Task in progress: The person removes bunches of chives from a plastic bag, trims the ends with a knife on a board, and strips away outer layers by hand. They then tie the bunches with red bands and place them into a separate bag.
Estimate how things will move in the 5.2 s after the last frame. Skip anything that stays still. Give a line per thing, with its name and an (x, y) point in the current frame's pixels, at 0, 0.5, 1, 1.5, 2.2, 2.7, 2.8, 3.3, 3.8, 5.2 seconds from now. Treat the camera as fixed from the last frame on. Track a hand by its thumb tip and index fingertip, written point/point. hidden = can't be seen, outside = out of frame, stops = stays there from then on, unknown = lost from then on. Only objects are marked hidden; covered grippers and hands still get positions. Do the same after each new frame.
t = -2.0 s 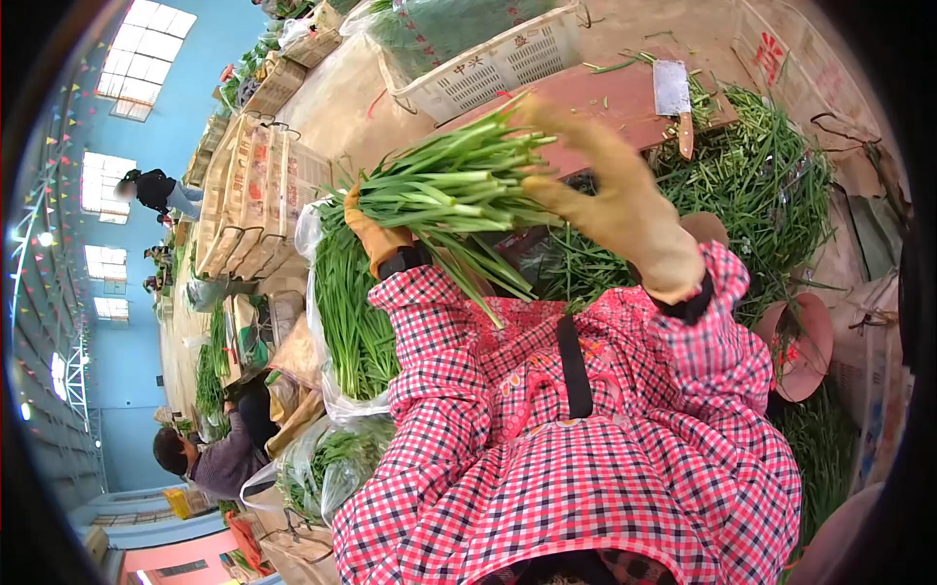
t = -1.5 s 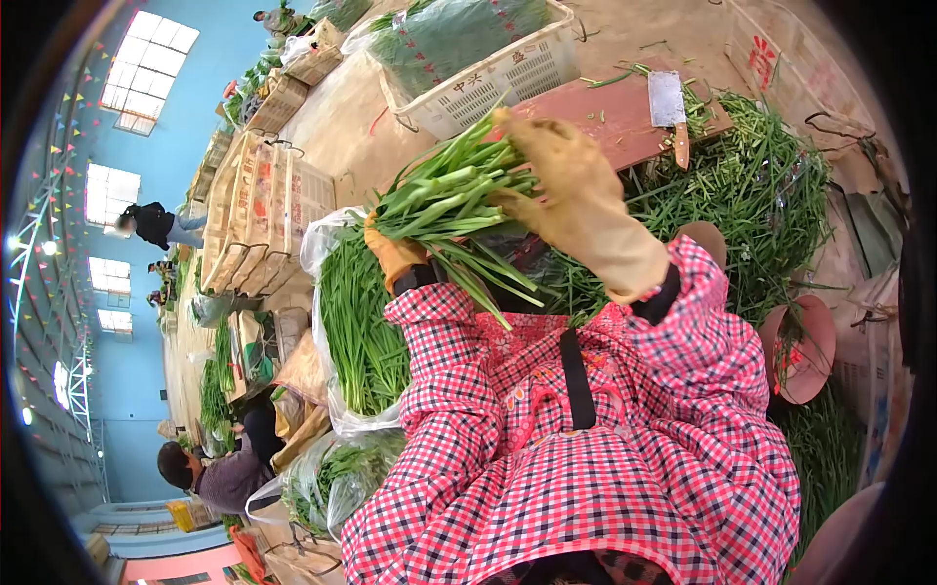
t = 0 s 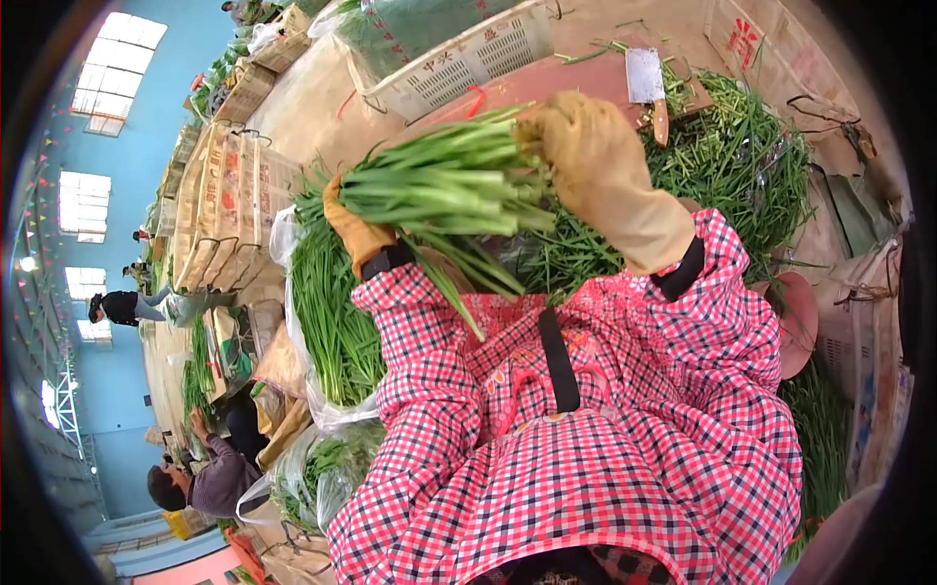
large bunch of chives: (425, 187) (400, 160) (409, 156) (399, 158) (408, 222) (411, 234) (407, 234) (401, 239) (400, 236) (394, 254)
left hand: (348, 181)/(341, 171) (328, 179)/(320, 174) (334, 176)/(324, 169) (320, 180)/(319, 172) (306, 218)/(307, 195) (307, 241)/(306, 219) (308, 240)/(307, 220) (297, 245)/(296, 227) (302, 237)/(298, 220) (298, 256)/(295, 237)
right hand: (546, 145)/(539, 126) (609, 200)/(611, 185) (524, 203)/(525, 195) (494, 253)/(484, 252) (523, 231)/(499, 204) (527, 243)/(497, 223) (522, 253)/(498, 228) (514, 298)/(511, 296) (493, 324)/(500, 308) (515, 302)/(499, 267)

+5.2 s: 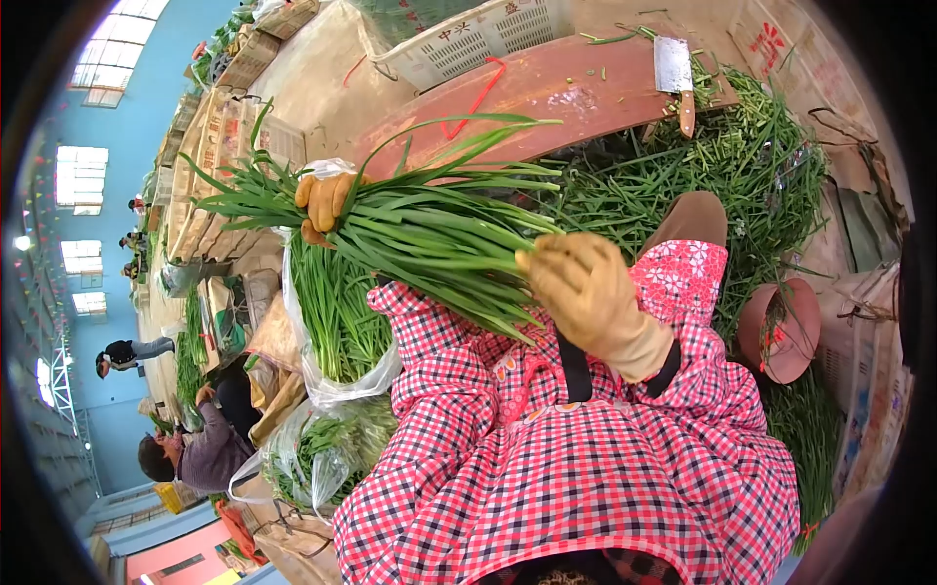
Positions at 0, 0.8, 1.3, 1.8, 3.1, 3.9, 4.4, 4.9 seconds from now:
large bunch of chives: (407, 228) (401, 242) (416, 247) (418, 248) (418, 274) (384, 243) (390, 234) (378, 241)
left hand: (301, 228)/(299, 207) (302, 237)/(302, 217) (327, 233)/(329, 210) (314, 244)/(314, 216) (317, 275)/(315, 247) (301, 226)/(304, 204) (300, 215)/(302, 190) (294, 216)/(294, 188)
right hand: (539, 289)/(526, 251) (518, 250)/(481, 233) (493, 227)/(479, 222) (629, 182)/(624, 143) (528, 209)/(500, 192) (480, 319)/(462, 240) (480, 324)/(470, 236) (460, 319)/(452, 246)

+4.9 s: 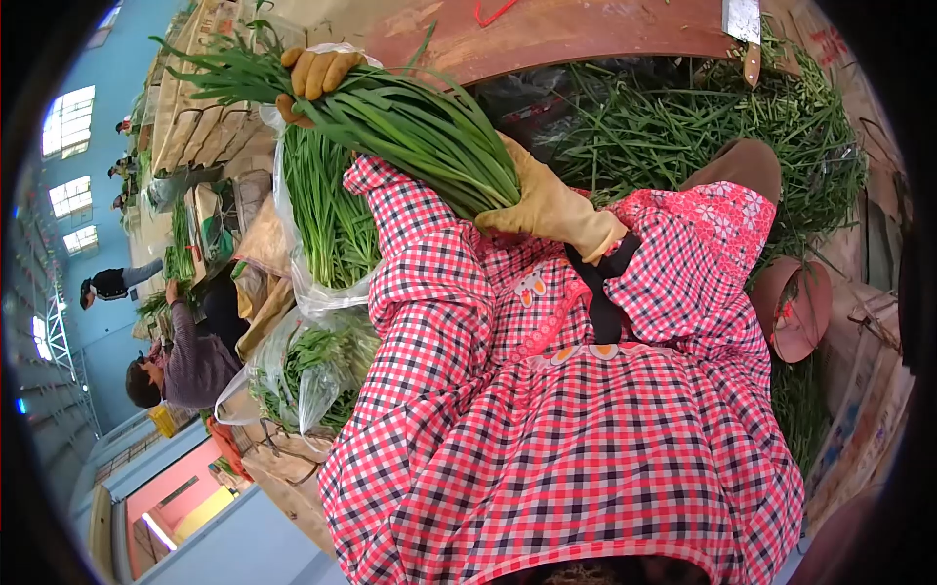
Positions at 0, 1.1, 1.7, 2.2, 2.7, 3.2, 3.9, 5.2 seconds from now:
large bunch of chives: (384, 117) outside hidden outside (404, 10) (388, 7) outside outside
red band: (498, 13) (498, 13) (498, 13) (498, 13) (498, 13) (498, 13) (498, 13) outside
left hand: (278, 87)/(280, 54) (621, 9)/outside (658, 126)/(647, 60) (412, 6)/outside (402, 8)/outside outside outside (504, 36)/(495, 33)
right hand: (477, 221)/(476, 134) (843, 197)/(841, 136) unknown

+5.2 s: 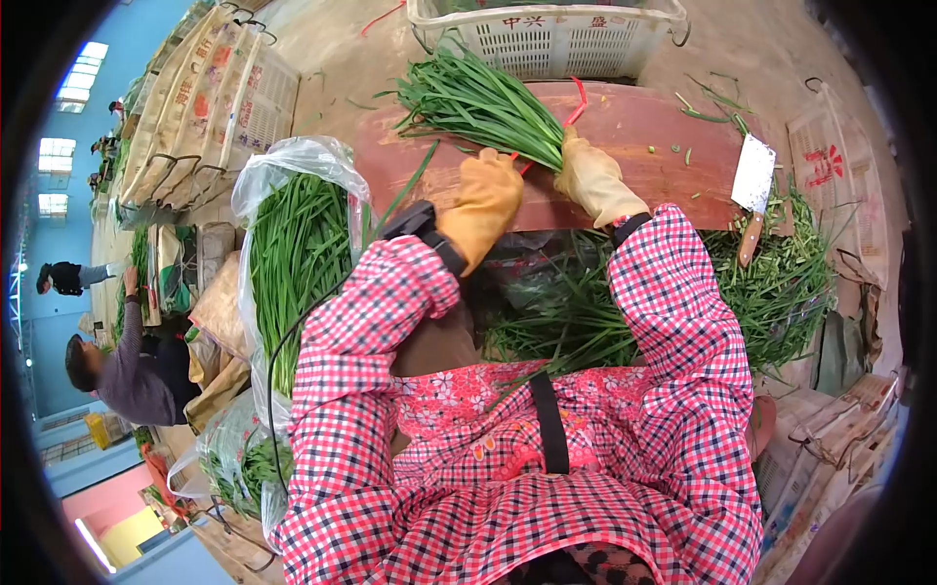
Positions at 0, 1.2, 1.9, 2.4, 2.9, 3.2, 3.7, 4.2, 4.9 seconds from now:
large bunch of chives: (490, 110) (513, 144) stops
small bunch of chives: hidden (606, 310) (633, 264) (619, 304) (627, 324) (617, 311) (627, 347) (591, 303) (682, 340)
red band: (568, 120) (518, 195) stops
left hand: (507, 181)/(498, 173) (550, 156)/(562, 131) (669, 416)/(665, 403) (655, 284)/(663, 267) (644, 291)/(657, 272) (621, 274)/(634, 256) (637, 302)/(669, 297) (581, 266)/(600, 251) (585, 258)/(601, 248)
right hand: (568, 176)/(574, 140) (662, 322)/(653, 285) (702, 298)/(693, 278) (714, 379)/(724, 325) (721, 408)/(728, 374) (802, 421)/(804, 410) (667, 385)/(669, 370) (852, 422)/(856, 406) (751, 376)/(757, 368)

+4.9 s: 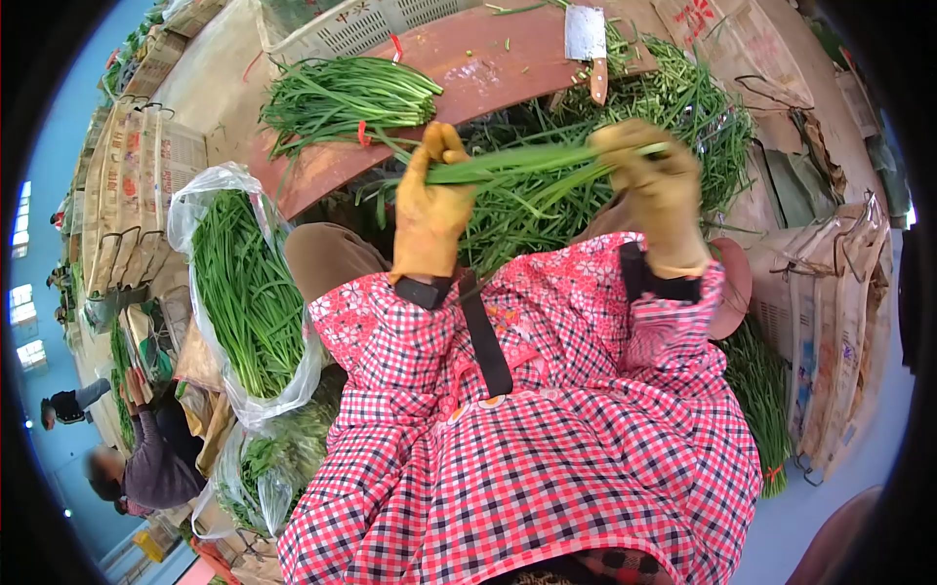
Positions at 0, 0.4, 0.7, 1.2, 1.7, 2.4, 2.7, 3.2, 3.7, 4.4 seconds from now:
small bunch of chives: (527, 164) (703, 112) (561, 95) (455, 126) (439, 131) (351, 140) (307, 62) (350, 83) hidden hidden
left hand: (421, 147)/(424, 130) (443, 185)/(422, 172) (572, 206)/(597, 159) (473, 114)/(465, 67) (428, 89)/(450, 78) (398, 120)/(428, 105) (311, 26)/(324, 14) (265, 94)/(262, 89) (364, 86)/(368, 65) (364, 86)/(367, 67)
right hand: (611, 152)/(610, 138) (779, 139)/(777, 117) (678, 101)/(676, 81) (576, 131)/(572, 117) (578, 133)/(560, 114) (465, 185)/(463, 166) (418, 97)/(416, 93) (413, 84)/(419, 71) (424, 117)/(415, 111) (507, 205)/(499, 196)

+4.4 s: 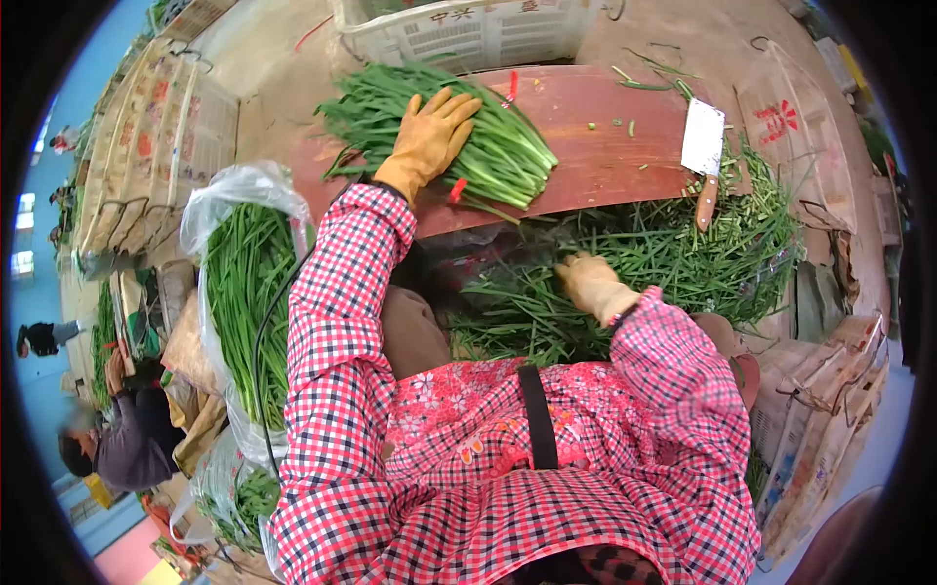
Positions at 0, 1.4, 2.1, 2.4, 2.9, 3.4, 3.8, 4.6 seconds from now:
handful of untrimmed chives: hidden (248, 336) (261, 334) (258, 337) (269, 325) (278, 332) (301, 323) (260, 335)
open clear plastic bag of chives: (246, 300) (246, 300) (245, 352) (244, 353) (254, 349) (260, 347) (253, 354) (253, 354)
left hand: (469, 124)/(476, 103) (256, 419)/(233, 437) (227, 445)/(234, 442) (224, 443)/(230, 441) (235, 445)/(239, 444) (237, 446)/(238, 445) (247, 448)/(227, 445) (288, 447)/(279, 435)
right hand: (571, 281)/(563, 269) (260, 393)/(243, 388) (274, 384)/(260, 383) (273, 385)/(257, 384) (278, 375)/(274, 381) (287, 392)/(288, 394) (321, 395)/(315, 394) (274, 387)/(256, 397)

